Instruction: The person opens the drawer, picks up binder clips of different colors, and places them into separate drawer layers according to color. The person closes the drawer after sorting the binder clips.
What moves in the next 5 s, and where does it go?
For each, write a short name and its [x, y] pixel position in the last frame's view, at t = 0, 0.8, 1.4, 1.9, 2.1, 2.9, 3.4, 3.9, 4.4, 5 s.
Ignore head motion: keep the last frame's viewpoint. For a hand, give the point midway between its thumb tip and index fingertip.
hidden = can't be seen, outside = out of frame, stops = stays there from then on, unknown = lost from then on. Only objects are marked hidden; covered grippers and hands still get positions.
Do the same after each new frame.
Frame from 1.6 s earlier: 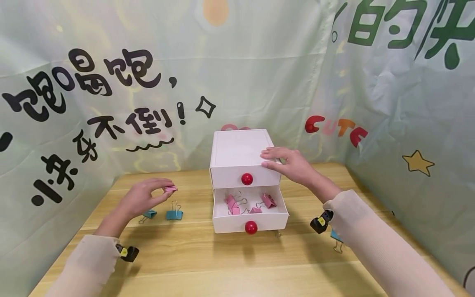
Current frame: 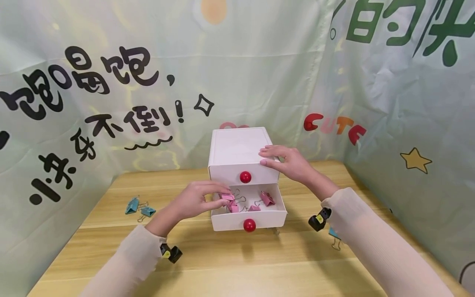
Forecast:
white drawer with red knob: [249, 209] [249, 209] [249, 209] [249, 209] [249, 209] [249, 209] [248, 207] [247, 200] [246, 196] [246, 193]
left hand: [232, 200] [242, 200] [240, 212] [241, 223] [241, 227] [252, 232] [252, 223] [251, 210] [250, 202] [249, 196]

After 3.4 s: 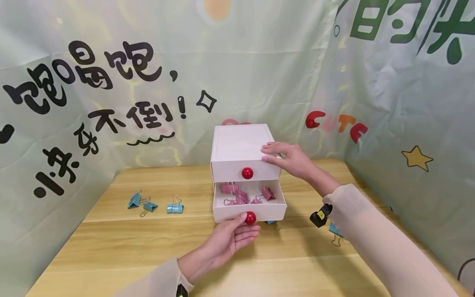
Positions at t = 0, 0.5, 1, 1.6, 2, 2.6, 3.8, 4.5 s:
white drawer with red knob: [249, 203] [249, 197] [248, 193] stops
white drawer with red knob: hidden hidden [259, 207] [259, 207] [259, 207] [247, 206] [248, 213] [249, 218]
blue binder clip: [272, 223] [272, 223] [272, 223] [272, 223] [272, 223] [272, 223] [276, 230] [278, 238]
left hand: [253, 219] [252, 206] [252, 198] [251, 192] [251, 196] [249, 209] [257, 224] [258, 233]

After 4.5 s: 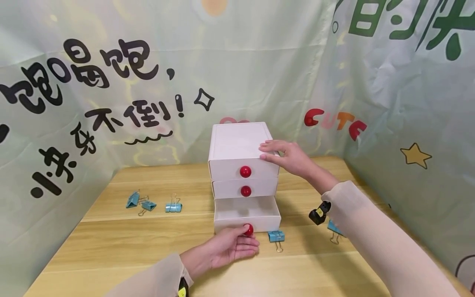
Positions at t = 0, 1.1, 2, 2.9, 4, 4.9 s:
blue binder clip: [174, 207] [174, 207] [174, 207] [174, 207] [179, 205] [187, 196]
left hand: [257, 232] [256, 249] [227, 231] [187, 201] [182, 201] [198, 193]

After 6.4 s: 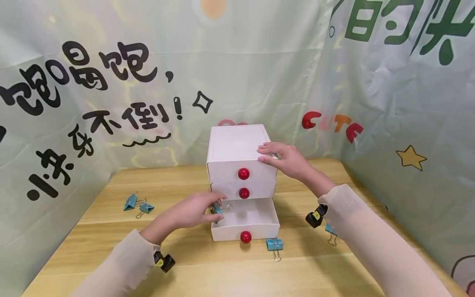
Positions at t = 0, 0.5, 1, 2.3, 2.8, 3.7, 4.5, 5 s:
blue binder clip: [217, 210] [224, 214] [228, 219] stops
left hand: [228, 210] [236, 215] [236, 217] [188, 204] [166, 200] [150, 209] [149, 211] [157, 208]

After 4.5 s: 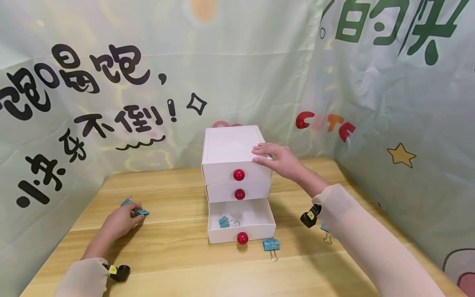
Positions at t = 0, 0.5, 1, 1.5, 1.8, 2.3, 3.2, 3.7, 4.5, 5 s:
blue binder clip: [141, 212] [149, 208] [165, 207] [178, 206] [186, 207] [200, 208] [222, 213] [233, 218] [229, 222] [229, 222]
left hand: [145, 214] [153, 211] [169, 208] [181, 207] [190, 208] [205, 207] [227, 214] [236, 220] [217, 211] [196, 207]

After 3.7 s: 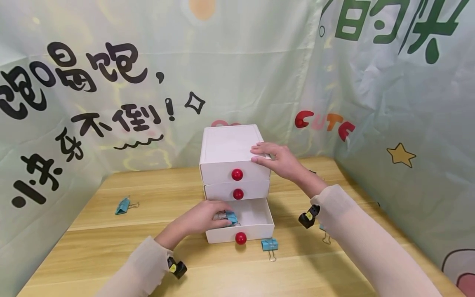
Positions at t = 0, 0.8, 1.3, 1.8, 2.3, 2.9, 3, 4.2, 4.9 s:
blue binder clip: [123, 206] [123, 206] [123, 206] [123, 206] [123, 206] [123, 206] [123, 206] [126, 210] [130, 213]
left hand: [235, 220] [215, 211] [194, 207] [174, 202] [156, 196] [138, 195] [136, 197] [135, 206] [138, 211]

